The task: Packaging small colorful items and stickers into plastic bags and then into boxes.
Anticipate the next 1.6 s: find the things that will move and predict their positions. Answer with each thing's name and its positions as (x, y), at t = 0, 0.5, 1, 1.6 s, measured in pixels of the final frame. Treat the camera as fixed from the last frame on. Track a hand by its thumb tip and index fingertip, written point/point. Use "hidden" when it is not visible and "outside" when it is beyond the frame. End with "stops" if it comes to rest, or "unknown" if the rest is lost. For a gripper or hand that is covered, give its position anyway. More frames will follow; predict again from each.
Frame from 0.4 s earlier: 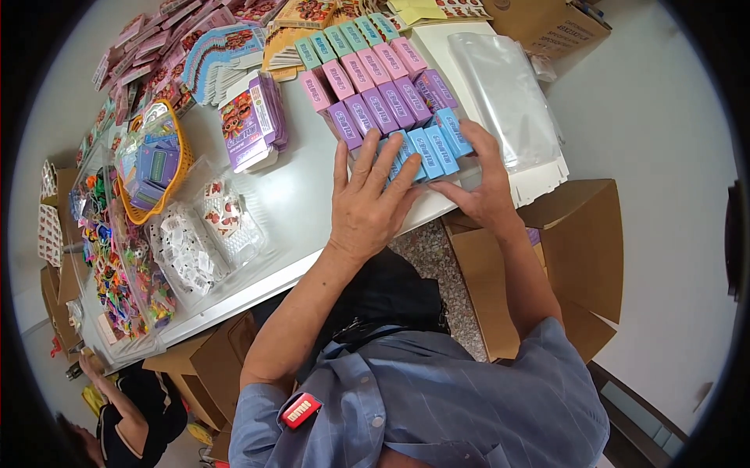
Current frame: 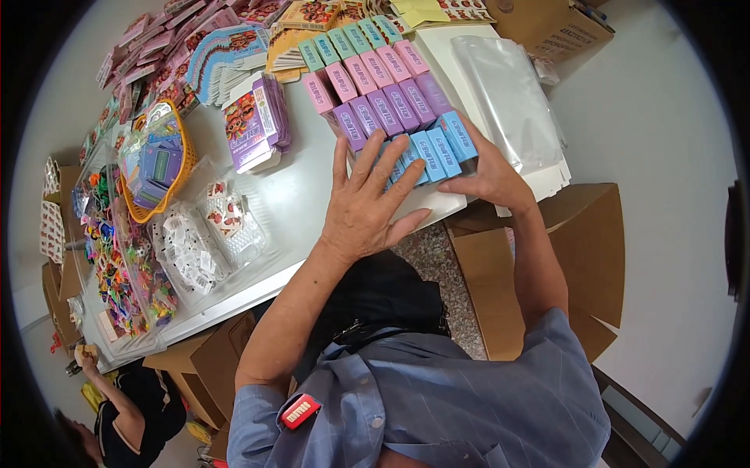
left hand: (416, 205)/(423, 167) (408, 203)/(409, 159) (384, 198)/(328, 135) (390, 197)/(336, 153)
right hand: (443, 186)/(449, 108) (439, 179)/(436, 113) (430, 176)/(433, 122) (456, 182)/(459, 108)

